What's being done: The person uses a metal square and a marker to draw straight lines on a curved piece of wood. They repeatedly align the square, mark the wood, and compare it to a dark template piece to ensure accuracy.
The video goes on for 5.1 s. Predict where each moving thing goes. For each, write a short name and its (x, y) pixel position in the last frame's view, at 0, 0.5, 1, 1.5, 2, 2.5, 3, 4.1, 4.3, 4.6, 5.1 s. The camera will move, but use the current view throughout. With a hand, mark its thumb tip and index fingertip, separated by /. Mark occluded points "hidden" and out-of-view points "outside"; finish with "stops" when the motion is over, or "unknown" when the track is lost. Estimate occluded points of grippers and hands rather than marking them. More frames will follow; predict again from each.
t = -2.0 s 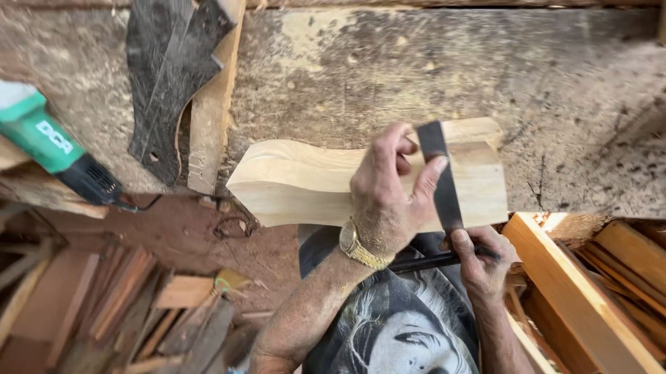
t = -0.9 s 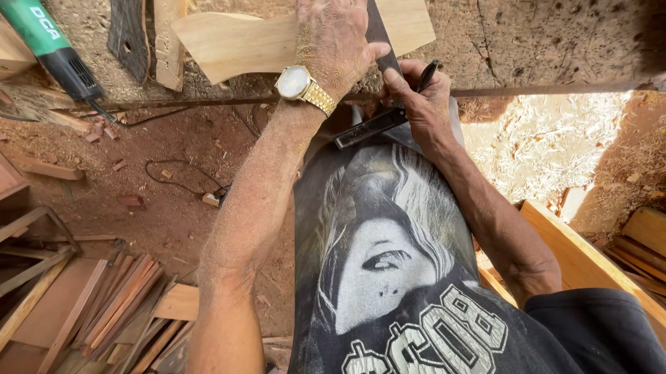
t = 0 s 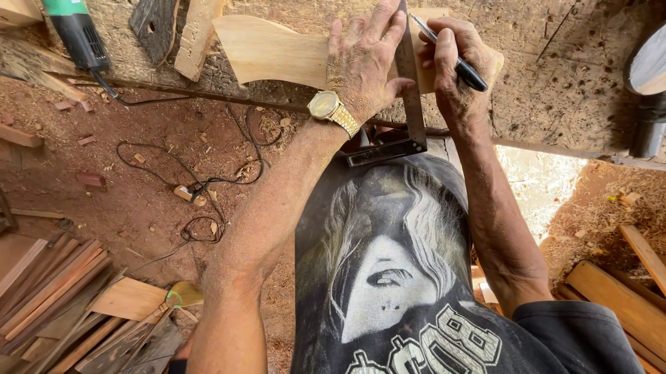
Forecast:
curved light wood block: (328, 58) (328, 58) (328, 58) (296, 53) (327, 78) (327, 78) (327, 78) (327, 78) (327, 78) (305, 35) (329, 43)
metal try square: (410, 93) (414, 92) (411, 89) (489, 28) (510, 46) (493, 30) stops
black marker pen: (454, 58) (458, 48) (467, 135) (514, 71) (493, 95) (468, 125) (403, 128) (384, 34) (356, 27) (312, 43) (333, 38)
dark curved template: (154, 26) (154, 26) (154, 26) (154, 26) outside outside (343, 53) (323, 62) (333, 76) (327, 78) (335, 74)
left hand: (408, 84)/(399, 8) (412, 84)/(402, 4) (412, 93)/(399, 13) (295, 73)/(275, 13) (193, 3)/outside (151, 35)/outside (293, 100)/(264, 18) (232, 94)/outside (233, 87)/outside (261, 83)/(236, 22) (248, 68)/(208, 26)
right hand: (447, 29)/(432, 20) (450, 21)/(432, 22) (460, 111)/(453, 132) (484, 79)/(490, 98) (498, 112)/(505, 116) (444, 120)/(463, 111) (380, 117)/(410, 98) (365, 65)/(381, 30) (328, 95)/(354, 1) (331, 113)/(307, 20) (350, 103)/(314, 19)

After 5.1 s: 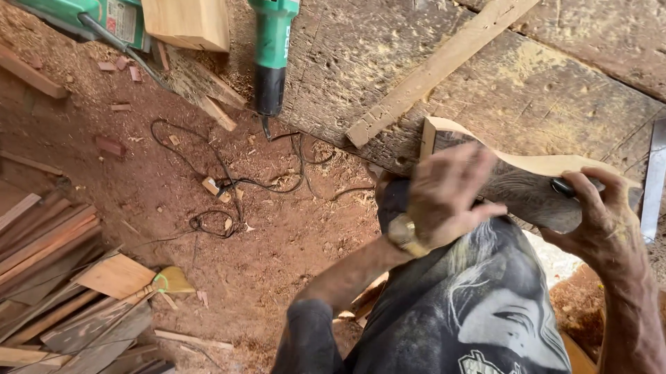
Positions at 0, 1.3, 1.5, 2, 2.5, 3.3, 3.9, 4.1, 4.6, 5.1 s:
curved light wood block: (526, 164) (524, 168) (529, 169) (538, 167) (537, 165) (516, 167) (518, 161) (512, 164) (509, 162) (520, 167)
black marker pen: (564, 187) (525, 194) (538, 196) (548, 198) (541, 197) (520, 205) (546, 205) (539, 207) (531, 214) (524, 205)
dark curved template: (520, 192) (530, 189) (526, 191) (528, 190) (531, 189) (530, 182) (512, 165) (510, 167) (510, 164) (523, 182)
left hand: (490, 188)/(488, 152) (447, 184)/(475, 144) (435, 181)/(466, 143) (446, 180)/(472, 144) (445, 177)/(477, 147) (452, 183)/(457, 154) (445, 154)/(432, 144) (441, 155)/(429, 144) (439, 152)/(428, 132) (438, 186)/(441, 124)
right hand: (543, 233)/(567, 174) (546, 212)/(561, 178) (548, 206)/(570, 178) (557, 205)/(576, 175) (552, 205)/(571, 175) (526, 234)/(532, 179) (543, 233)/(550, 176) (537, 234)/(545, 178) (532, 234)/(539, 182) (530, 232)/(541, 183)

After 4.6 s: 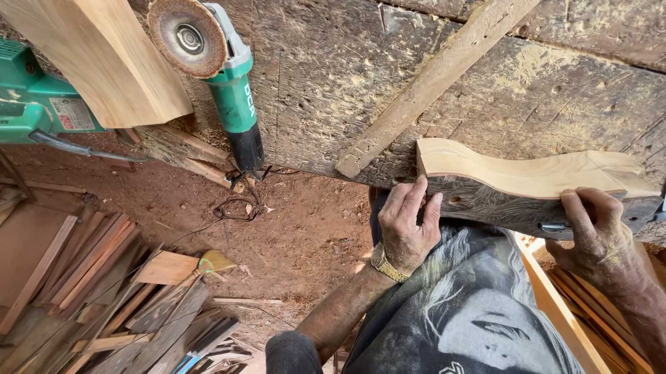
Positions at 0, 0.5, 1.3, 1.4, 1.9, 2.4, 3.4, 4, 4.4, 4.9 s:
curved light wood block: (531, 176) (554, 194) (593, 216) (601, 221) (612, 220) (608, 212) (603, 207) (575, 194) (568, 227) (568, 227)
black marker pen: (556, 228) (547, 228) (558, 227) (579, 242) outside (663, 305) outside outside outside outside
dark curved template: (529, 211) (530, 224) (558, 225) (561, 222) (568, 224) (565, 219) (560, 223) (546, 209) (336, 53) (346, 22)
left hand: (441, 196)/(425, 174) (444, 223)/(439, 168) (549, 241)/(562, 197) (555, 245)/(576, 203) (546, 252)/(595, 206) (541, 247)/(589, 203) (544, 252)/(594, 206) (540, 245)/(544, 185) (374, 81)/(302, 44) (607, 246)/(608, 213)
right hand: (557, 244)/(568, 195) (554, 254)/(570, 206) (552, 251)/(589, 220) (625, 263)/outside outside/(663, 287) (650, 286)/(655, 280) outside (652, 212)/outside (641, 211)/(655, 214) outside

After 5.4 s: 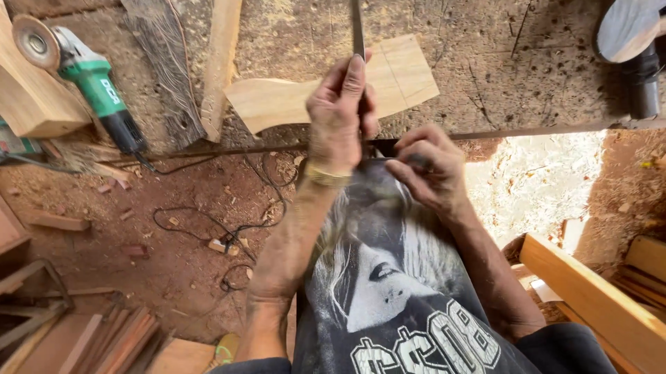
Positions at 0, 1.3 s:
metal try square: (360, 62) (308, 122)
black marker pen: (418, 163) (423, 116)
left hand: (347, 65)/(366, 56) (348, 115)/(339, 95)
right hand: (388, 162)/(399, 163) (409, 95)/(406, 92)

